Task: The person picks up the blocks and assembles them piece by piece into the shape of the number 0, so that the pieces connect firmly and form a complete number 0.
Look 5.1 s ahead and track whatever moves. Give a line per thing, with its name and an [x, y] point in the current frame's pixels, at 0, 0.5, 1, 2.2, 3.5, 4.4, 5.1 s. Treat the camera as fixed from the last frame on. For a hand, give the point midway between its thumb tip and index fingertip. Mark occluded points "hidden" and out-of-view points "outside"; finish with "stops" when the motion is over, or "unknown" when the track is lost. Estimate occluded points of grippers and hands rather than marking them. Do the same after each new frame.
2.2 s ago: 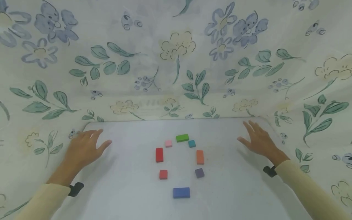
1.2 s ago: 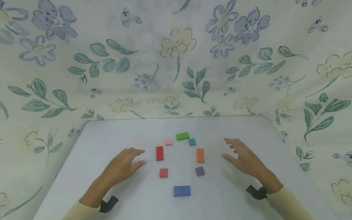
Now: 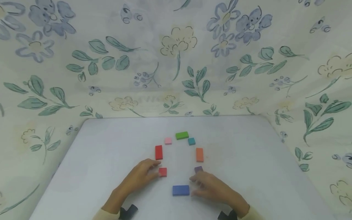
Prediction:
small red square block: [163, 172] [163, 172] [163, 172] [168, 181] stops
left hand: [153, 167] [153, 169] [153, 171] [158, 179] stops
right hand: [182, 186] [177, 189] stops

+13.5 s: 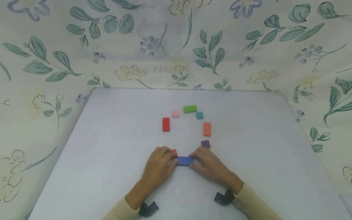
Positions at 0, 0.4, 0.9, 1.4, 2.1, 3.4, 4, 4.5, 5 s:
right hand: [181, 161] [181, 161] [181, 161] [182, 161] [182, 161] [181, 160] [182, 159] [197, 145] [202, 143]

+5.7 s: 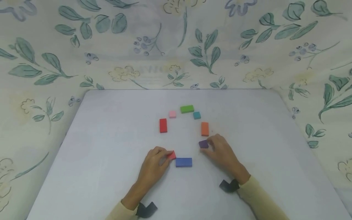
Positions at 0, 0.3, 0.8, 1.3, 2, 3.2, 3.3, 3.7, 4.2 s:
small purple square block: [203, 144] [203, 143] [203, 143] [203, 143] [197, 149] [196, 154] stops
right hand: [195, 146] [195, 145] [196, 145] [196, 144] [191, 149] [189, 154] stops

